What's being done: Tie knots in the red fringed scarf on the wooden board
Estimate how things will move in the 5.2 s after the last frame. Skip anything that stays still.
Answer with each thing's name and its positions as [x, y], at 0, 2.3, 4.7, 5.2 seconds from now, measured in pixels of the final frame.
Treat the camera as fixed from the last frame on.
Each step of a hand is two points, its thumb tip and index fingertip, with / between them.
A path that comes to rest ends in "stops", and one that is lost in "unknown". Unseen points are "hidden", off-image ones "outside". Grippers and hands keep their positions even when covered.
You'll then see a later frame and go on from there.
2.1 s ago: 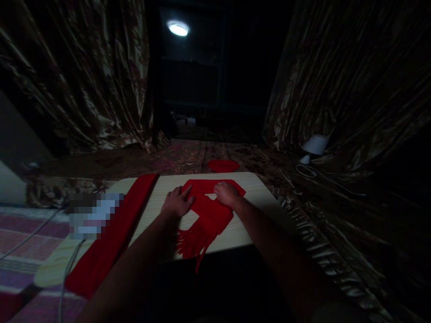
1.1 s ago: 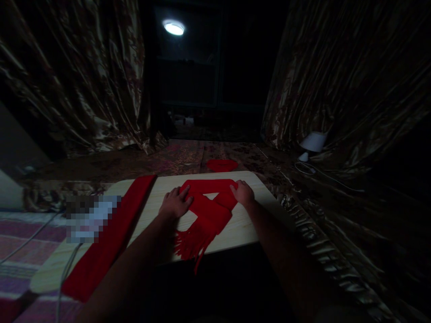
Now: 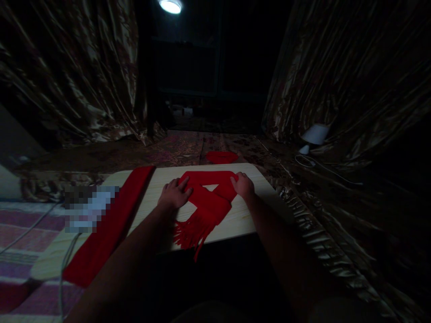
red fringed scarf: [209, 203] [214, 195] [219, 165] [219, 159]
left hand: [191, 188]/[187, 177] [198, 171]/[194, 173] unknown
right hand: [232, 177]/[236, 176] [238, 174]/[239, 174] [234, 154]/[234, 154] [229, 159]/[230, 157]

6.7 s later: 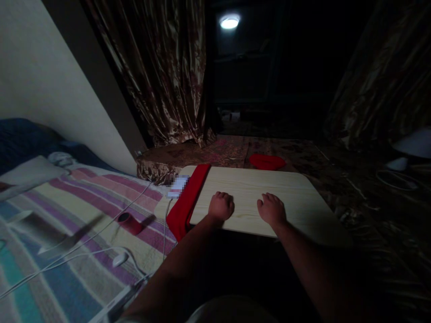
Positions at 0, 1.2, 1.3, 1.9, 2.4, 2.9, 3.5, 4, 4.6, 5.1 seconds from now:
red fringed scarf: [189, 197] [187, 195] [188, 194] [193, 184] [194, 183] [192, 191] [197, 190] [211, 191] [236, 206] [235, 222]
left hand: [232, 203]/[231, 202] [205, 190]/[202, 189] [201, 189]/[195, 186] [195, 192]/[193, 193] [193, 191]/[190, 191] [211, 193]/[208, 190] [208, 191]/[208, 190] unknown
right hand: [261, 201]/[263, 195] [261, 200]/[263, 195] [261, 201]/[263, 196] [262, 200]/[263, 197] [262, 200]/[263, 198] [262, 201]/[263, 197] [215, 185]/[212, 183] [211, 184]/[210, 179] [237, 183]/[237, 175] [236, 208]/[224, 199]

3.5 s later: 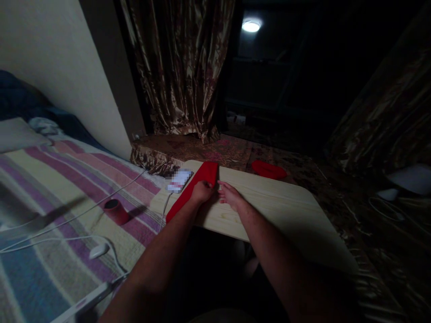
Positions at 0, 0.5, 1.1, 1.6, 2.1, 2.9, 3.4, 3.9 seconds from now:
red fringed scarf: [194, 187] [205, 189] [230, 208] [237, 225] [248, 220] [286, 208] [291, 193] [285, 201]
right hand: [221, 185]/[217, 182] [216, 183]/[216, 178] [244, 187]/[244, 179] [243, 213]/[230, 202] [262, 249]/[251, 246] [324, 240]/[323, 238] [363, 222]/[365, 225] unknown

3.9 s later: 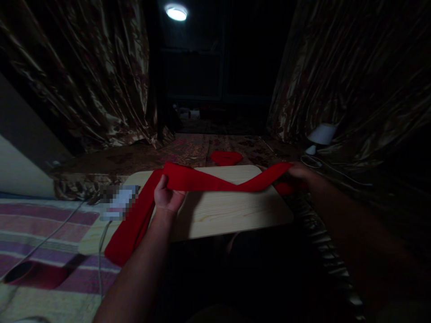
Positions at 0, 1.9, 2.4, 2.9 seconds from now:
red fringed scarf: [229, 186] [193, 185] [192, 190] [207, 190]
left hand: [167, 174]/[174, 165] [105, 175]/[108, 171] [123, 175]/[126, 179] [193, 202]/[189, 190]

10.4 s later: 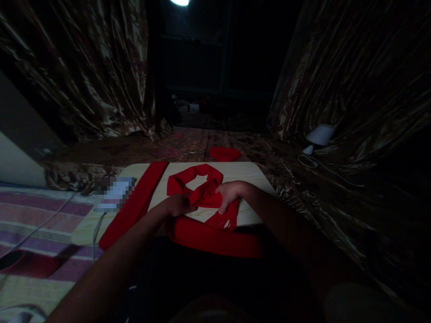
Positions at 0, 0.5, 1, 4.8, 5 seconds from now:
red fringed scarf: [201, 194] [202, 190] [206, 189] [199, 181] [199, 183]
right hand: [223, 214]/[218, 201] [237, 169]/[238, 167] [211, 185]/[217, 184] [215, 165]/[220, 156] [215, 174]/[220, 168]

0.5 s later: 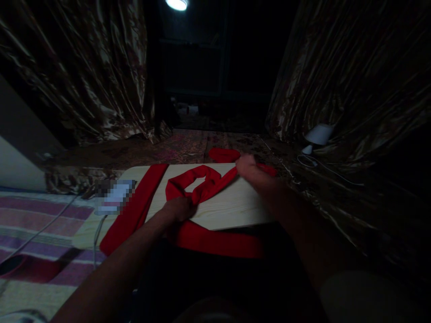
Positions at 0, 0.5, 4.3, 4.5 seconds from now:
red fringed scarf: [202, 191] [206, 190] [199, 182] [199, 184]
right hand: [236, 170]/[237, 168] [211, 187]/[217, 186] [215, 166]/[219, 158] [215, 176]/[219, 169]

